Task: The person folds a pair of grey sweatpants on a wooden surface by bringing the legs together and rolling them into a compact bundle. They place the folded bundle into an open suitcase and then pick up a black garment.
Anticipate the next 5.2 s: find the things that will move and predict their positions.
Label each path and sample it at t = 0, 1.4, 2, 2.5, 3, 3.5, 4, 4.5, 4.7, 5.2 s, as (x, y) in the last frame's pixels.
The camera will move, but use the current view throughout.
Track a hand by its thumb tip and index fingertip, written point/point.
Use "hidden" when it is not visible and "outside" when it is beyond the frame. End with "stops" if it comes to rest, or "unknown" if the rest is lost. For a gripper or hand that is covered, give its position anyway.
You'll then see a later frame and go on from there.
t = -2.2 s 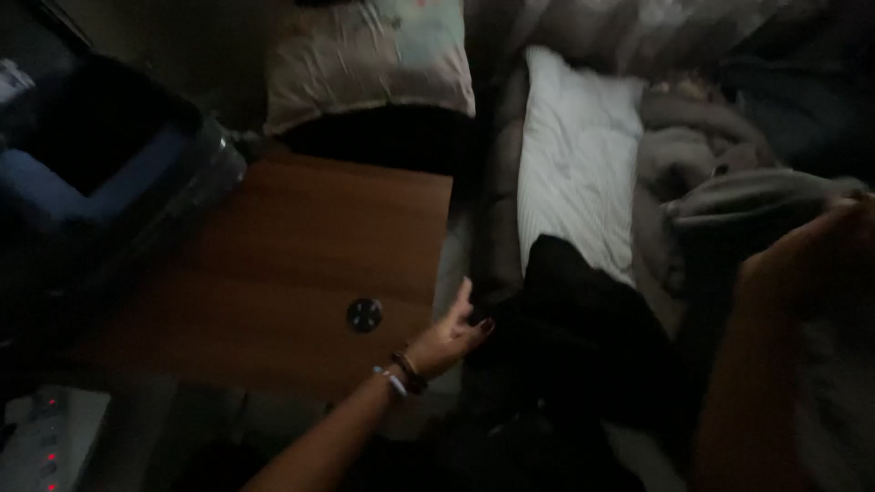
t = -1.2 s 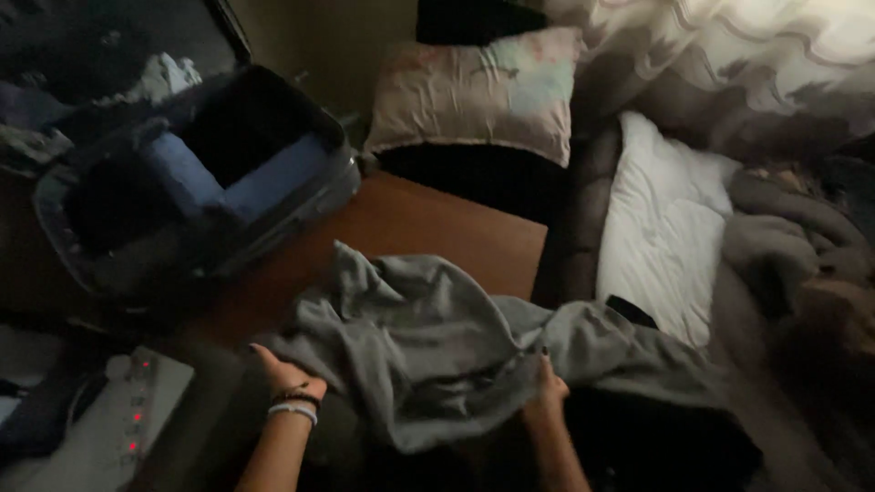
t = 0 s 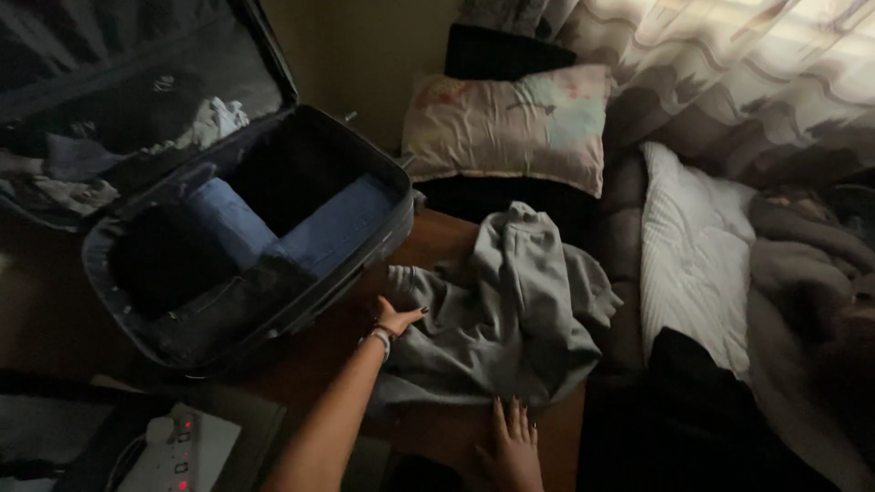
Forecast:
grey sweatpants: (499, 317) (493, 353) (484, 363) (512, 299) (492, 294) (504, 289) (536, 298) (500, 350) (499, 353) (501, 363)
left hand: (430, 306)/(379, 289) (447, 385)/(445, 349) (482, 314)/(474, 290) (440, 243)/(436, 237) (435, 367)/(424, 303) (396, 341)/(395, 308) (420, 316)/(435, 280) (373, 422)/(375, 380) (371, 440)/(363, 422) (376, 458)/(368, 450)
right hand: (477, 445)/(501, 398) (575, 424)/(581, 420) (516, 321)/(540, 301) (623, 280)/(622, 261) (499, 394)/(514, 357) (565, 401)/(567, 373) (635, 376)/(631, 378) (572, 457)/(562, 447) (566, 470)/(557, 458) outside

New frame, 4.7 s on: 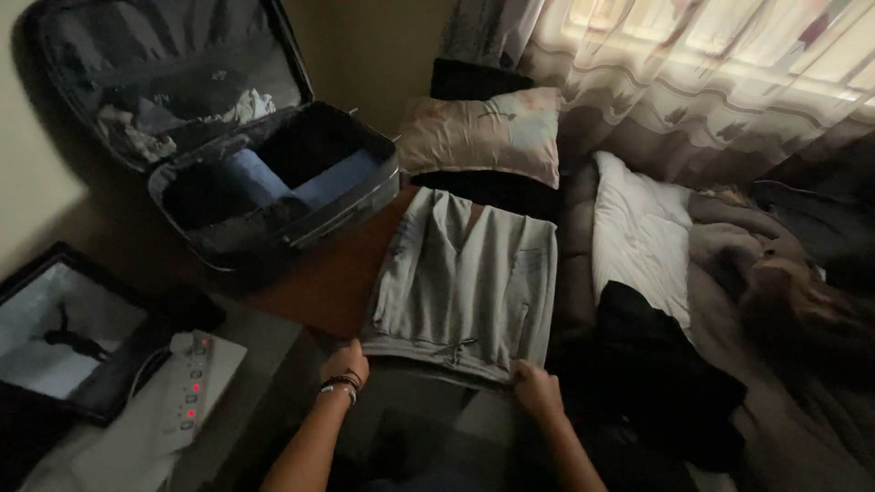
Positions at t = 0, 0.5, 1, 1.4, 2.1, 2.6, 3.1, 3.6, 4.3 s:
grey sweatpants: (465, 284) (466, 293) (463, 302) (467, 307) (458, 304) (462, 309) (453, 298) (459, 292) (459, 286)
left hand: (359, 356)/(353, 345) (362, 366)/(356, 365) (359, 384)/(356, 387) (365, 390)/(357, 397) (372, 301)/(367, 296) (407, 271)/(401, 271) (395, 267)/(386, 263) (414, 217)/(418, 216) (441, 247)/(438, 223)
right hand: (522, 380)/(515, 372) (531, 440)/(526, 423) (563, 403)/(587, 371) (572, 324)/(591, 313) (470, 254)/(467, 250) (453, 275)/(458, 275) (473, 250)/(481, 249) (485, 245)/(482, 243) (489, 245)/(489, 238)

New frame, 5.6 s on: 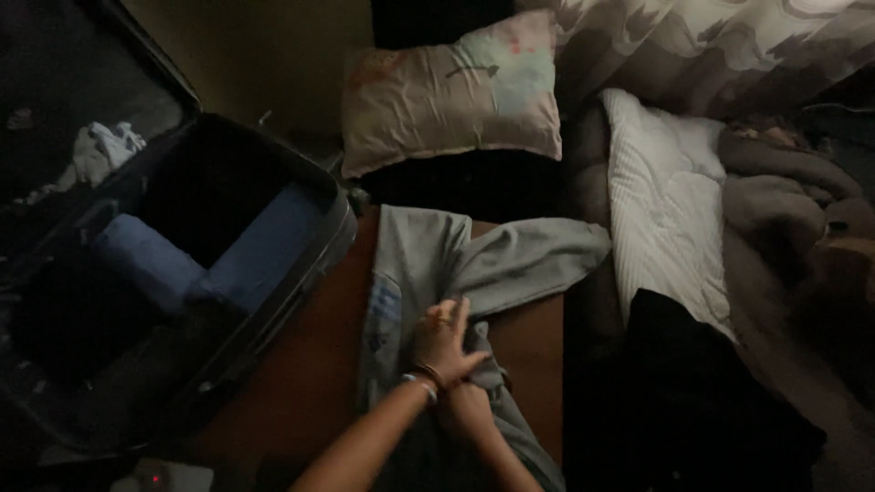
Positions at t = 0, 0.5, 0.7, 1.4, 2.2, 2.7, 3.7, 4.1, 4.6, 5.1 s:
grey sweatpants: (444, 328) (448, 338) (449, 333) (431, 330) (433, 335) (440, 336) (413, 344) (416, 335) (417, 335) (440, 346)
left hand: (478, 355)/(461, 303) (490, 311)/(499, 286) (495, 305)/(497, 294) (379, 226)/(378, 224) (444, 342)/(442, 348) (446, 487)/(474, 441) (380, 468)/(372, 437) (385, 385)/(361, 363) (385, 338)/(378, 337) (361, 343)/(361, 344)
right hand: (435, 400)/(434, 391) (477, 422)/(466, 388) (465, 433)/(461, 428) (454, 431)/(444, 377) (524, 458)/(531, 430) (545, 446)/(561, 427) outside/(410, 482) (432, 449)/(436, 438) (434, 335)/(442, 303) (501, 366)/(506, 354)

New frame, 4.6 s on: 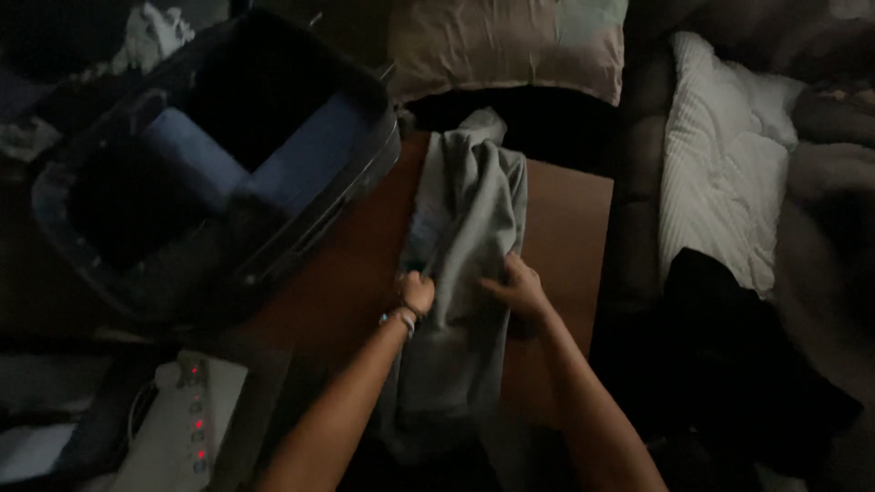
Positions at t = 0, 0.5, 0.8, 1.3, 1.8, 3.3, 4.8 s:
grey sweatpants: (462, 280) (481, 294) (480, 289) (488, 281) (485, 278) (495, 295) (487, 308)
left hand: (428, 280)/(420, 278) (402, 282)/(402, 283) (455, 245)/(438, 218) (464, 161)/(466, 156) (464, 166)/(468, 154) (435, 345)/(419, 303) (416, 389)/(425, 379)
right hand: (483, 281)/(494, 251) (544, 321)/(549, 310) (522, 259)/(542, 262) (566, 239)/(562, 232) (546, 184)/(559, 168) (546, 315)/(547, 300) (427, 480)/(429, 415)

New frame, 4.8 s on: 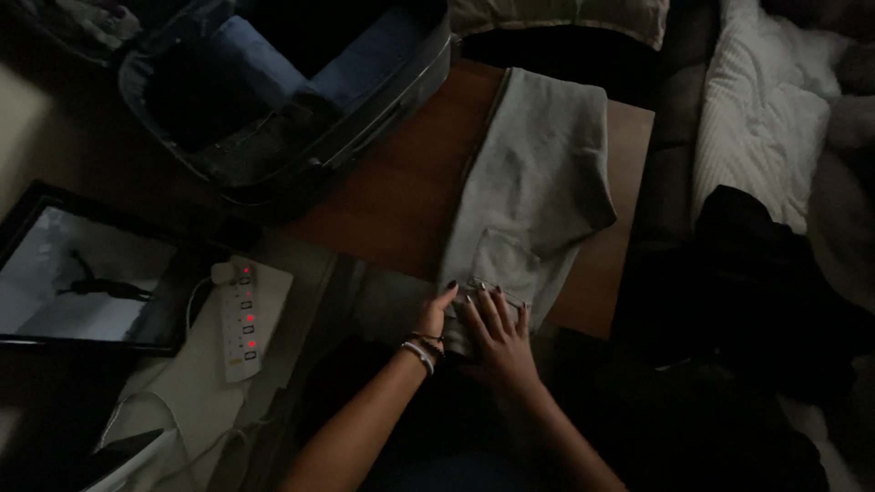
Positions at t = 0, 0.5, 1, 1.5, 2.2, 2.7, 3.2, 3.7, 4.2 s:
left hand: (454, 286)/(461, 287) (445, 294)/(446, 288) (445, 312)/(429, 303) (440, 308)/(409, 277) (461, 219)/(447, 220) (473, 230)/(448, 233) (498, 277)/(499, 246) (505, 251)/(507, 224) (512, 235)/(512, 202)
right hand: (463, 364)/(469, 303) (493, 300)/(483, 280) (458, 352)/(453, 310) (519, 301)/(521, 287) (604, 214)/(606, 213) (588, 225)/(604, 213) (508, 273)/(510, 246) (509, 278)/(520, 252) (517, 260)/(529, 236)

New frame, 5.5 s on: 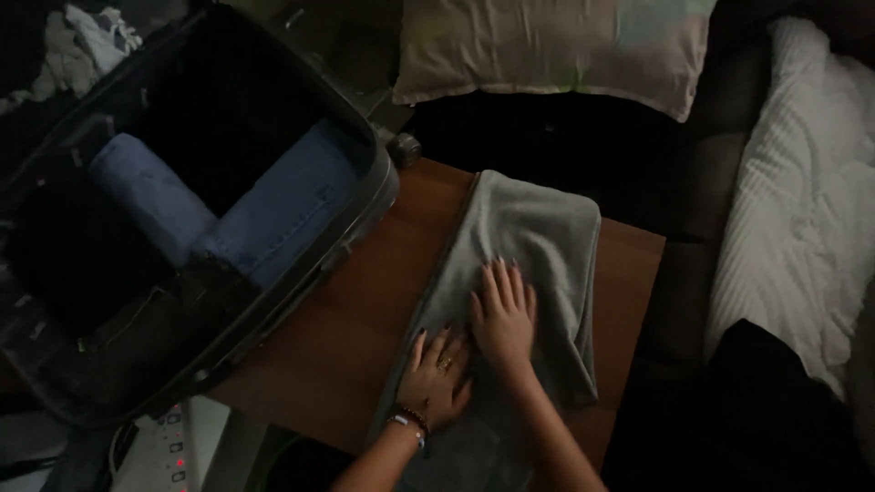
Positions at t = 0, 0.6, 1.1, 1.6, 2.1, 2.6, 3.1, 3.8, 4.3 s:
grey sweatpants: (499, 321) (506, 327) (506, 322) (507, 335) (500, 334) (506, 324) (503, 342) (503, 372) (498, 416)
left hand: (468, 387)/(468, 342) (488, 240)/(455, 215) (481, 206)/(467, 200) (490, 207)/(471, 180) (460, 315)/(416, 288) (437, 364)/(410, 347) (428, 389)/(417, 378) (401, 456)/(380, 403) outside
right hand: (476, 298)/(490, 270) (588, 254)/(597, 255) (601, 231)/(603, 240) (515, 291)/(537, 258) (545, 319)/(581, 302) (527, 365)/(557, 338) (512, 473)/(495, 449) (511, 487)/(495, 459) outside

